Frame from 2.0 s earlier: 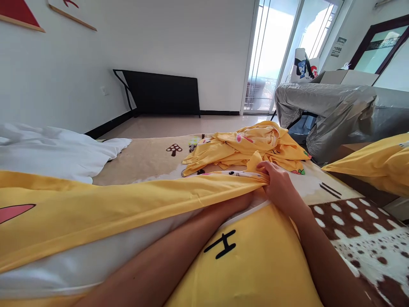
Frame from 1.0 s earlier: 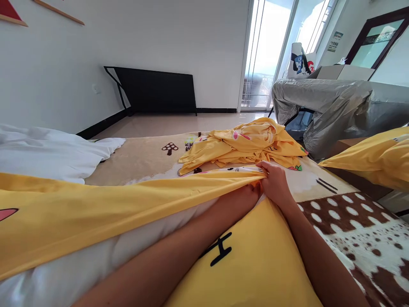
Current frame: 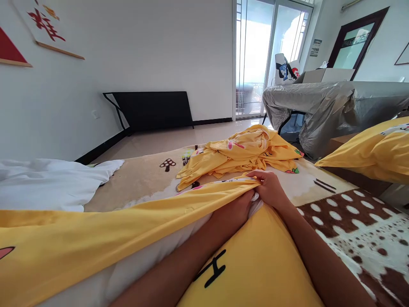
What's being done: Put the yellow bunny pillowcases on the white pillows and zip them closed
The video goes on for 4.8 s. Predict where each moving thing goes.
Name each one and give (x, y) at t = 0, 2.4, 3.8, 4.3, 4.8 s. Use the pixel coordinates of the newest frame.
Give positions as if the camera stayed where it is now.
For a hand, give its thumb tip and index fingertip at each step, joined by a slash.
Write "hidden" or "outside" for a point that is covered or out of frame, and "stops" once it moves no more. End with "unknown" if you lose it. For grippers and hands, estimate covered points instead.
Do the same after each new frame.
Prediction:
yellow bunny pillowcase: (179, 215) (154, 223) (164, 222) (167, 222) (156, 213)
white pillow: (128, 273) (94, 287) (106, 278) (114, 279) (83, 265)
right hand: (255, 186)/(242, 179) (250, 192)/(239, 184) (250, 197)/(245, 190) (258, 183)/(259, 182) (255, 177)/(254, 182)

